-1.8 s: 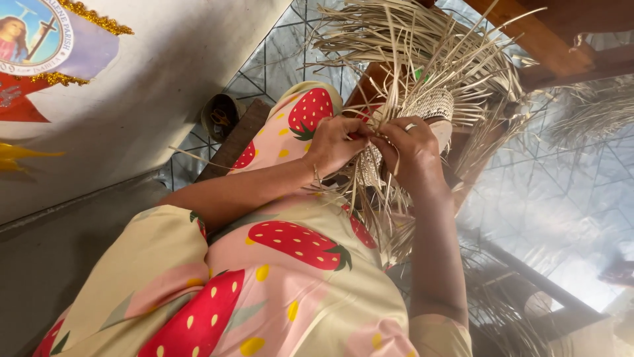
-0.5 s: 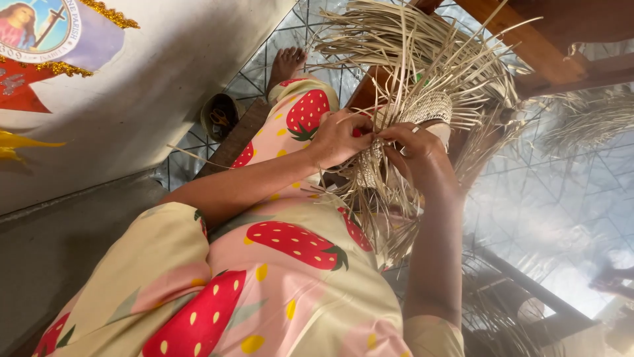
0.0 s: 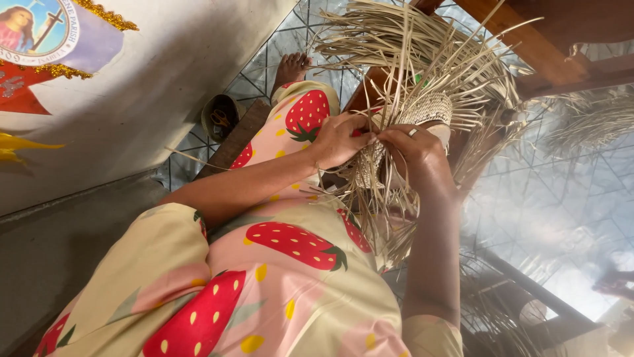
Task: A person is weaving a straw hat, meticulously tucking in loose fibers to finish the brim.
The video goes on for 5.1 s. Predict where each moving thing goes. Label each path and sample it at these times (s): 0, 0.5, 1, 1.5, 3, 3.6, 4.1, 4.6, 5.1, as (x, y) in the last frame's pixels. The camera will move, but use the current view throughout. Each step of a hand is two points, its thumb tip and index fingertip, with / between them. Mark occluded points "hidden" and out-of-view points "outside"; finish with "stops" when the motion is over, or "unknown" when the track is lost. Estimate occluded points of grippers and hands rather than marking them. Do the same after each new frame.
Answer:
left hand: (376, 138)/(370, 136) (383, 129)/(378, 132) (381, 141)/(372, 138) (381, 142)/(373, 138) (347, 149)/(354, 140) (378, 143)/(377, 128) (389, 140)/(375, 126) (390, 139)/(386, 138) (391, 121)/(385, 134)
right hand: (384, 139)/(378, 140) (383, 138)/(389, 133) (363, 192)/(372, 192) (389, 145)/(394, 137) (358, 174)/(356, 173) (351, 175)/(349, 173) (411, 186)/(403, 176) (396, 136)/(396, 129) (351, 149)/(345, 151)

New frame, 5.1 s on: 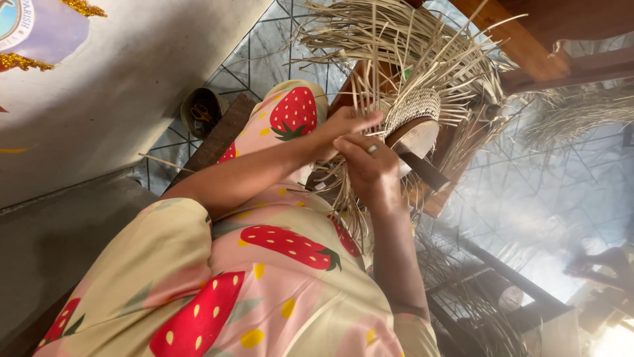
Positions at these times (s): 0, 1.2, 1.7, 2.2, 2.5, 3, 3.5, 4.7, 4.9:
partly woven straw hat: (398, 113) (395, 117) (393, 117) (385, 119) stops
left hand: (383, 115)/(376, 128) (361, 152)/(361, 147) (355, 154)/(355, 157) (350, 153)/(348, 156) (348, 153)/(348, 154) (350, 156)/(351, 161) (351, 161)/(351, 164) (351, 146)/(353, 150) (354, 151)/(353, 150)
right hand: (343, 144)/(337, 146) (410, 169)/(423, 162) (403, 168)/(419, 156) (370, 157)/(374, 151) (370, 153)/(366, 154) (358, 158)/(356, 154) (347, 158)/(348, 150) (360, 154)/(356, 158) (355, 140)/(358, 140)

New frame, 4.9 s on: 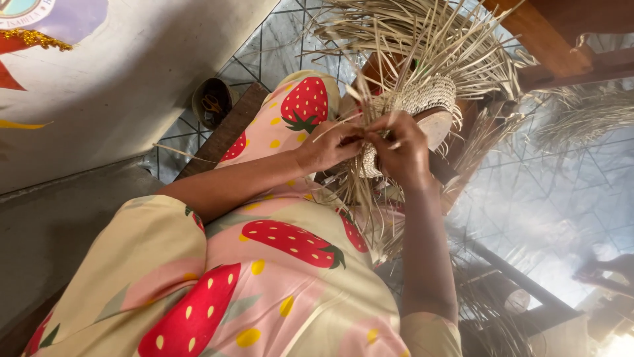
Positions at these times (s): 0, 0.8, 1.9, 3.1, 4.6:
right hand: (367, 131)/(371, 130) (371, 135)/(367, 134) (369, 146)/(372, 144) (378, 147)/(381, 131) (380, 142)/(380, 146)

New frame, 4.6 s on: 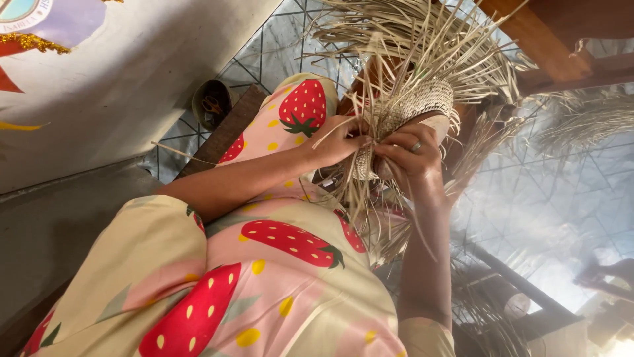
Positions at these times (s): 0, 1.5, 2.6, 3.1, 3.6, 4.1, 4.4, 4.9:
right hand: (378, 148)/(378, 151) (382, 152)/(383, 144) (379, 145)/(384, 141) (385, 134)/(384, 133) (380, 124)/(381, 123) (377, 123)/(382, 119) (388, 146)/(391, 144) (387, 139)/(386, 130)

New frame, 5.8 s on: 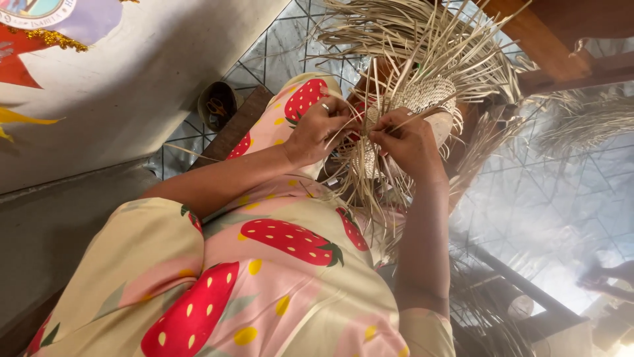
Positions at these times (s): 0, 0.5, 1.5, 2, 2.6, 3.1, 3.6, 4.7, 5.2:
left hand: (353, 128)/(359, 125) (356, 139)/(355, 135) (350, 143)/(351, 137) (359, 140)/(361, 139) (375, 140)/(364, 140) (380, 135)/(370, 131) (381, 129)/(377, 131) (384, 136)/(384, 129) (383, 140)/(387, 134)
right hand: (370, 136)/(376, 133) (373, 141)/(372, 130) (367, 139)/(364, 133) (369, 146)/(369, 131) (377, 155)/(376, 151) (365, 153)/(371, 150) (369, 154)/(372, 154) (396, 126)/(394, 123) (383, 134)/(387, 127)

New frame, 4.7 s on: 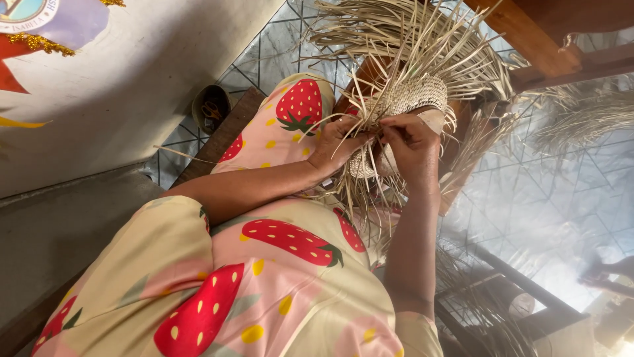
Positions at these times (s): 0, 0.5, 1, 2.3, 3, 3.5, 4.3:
left hand: (375, 136)/(375, 129) (374, 140)/(377, 135) (373, 134)/(376, 126) (374, 130)/(376, 125) (345, 139)/(355, 125) (350, 138)/(350, 135) (353, 138)/(354, 135)
right hand: (386, 126)/(384, 123) (373, 134)/(377, 127) (396, 109)/(410, 107) (381, 131)/(377, 132) (327, 151)/(319, 153) (318, 155)/(315, 156) (377, 115)/(380, 113)

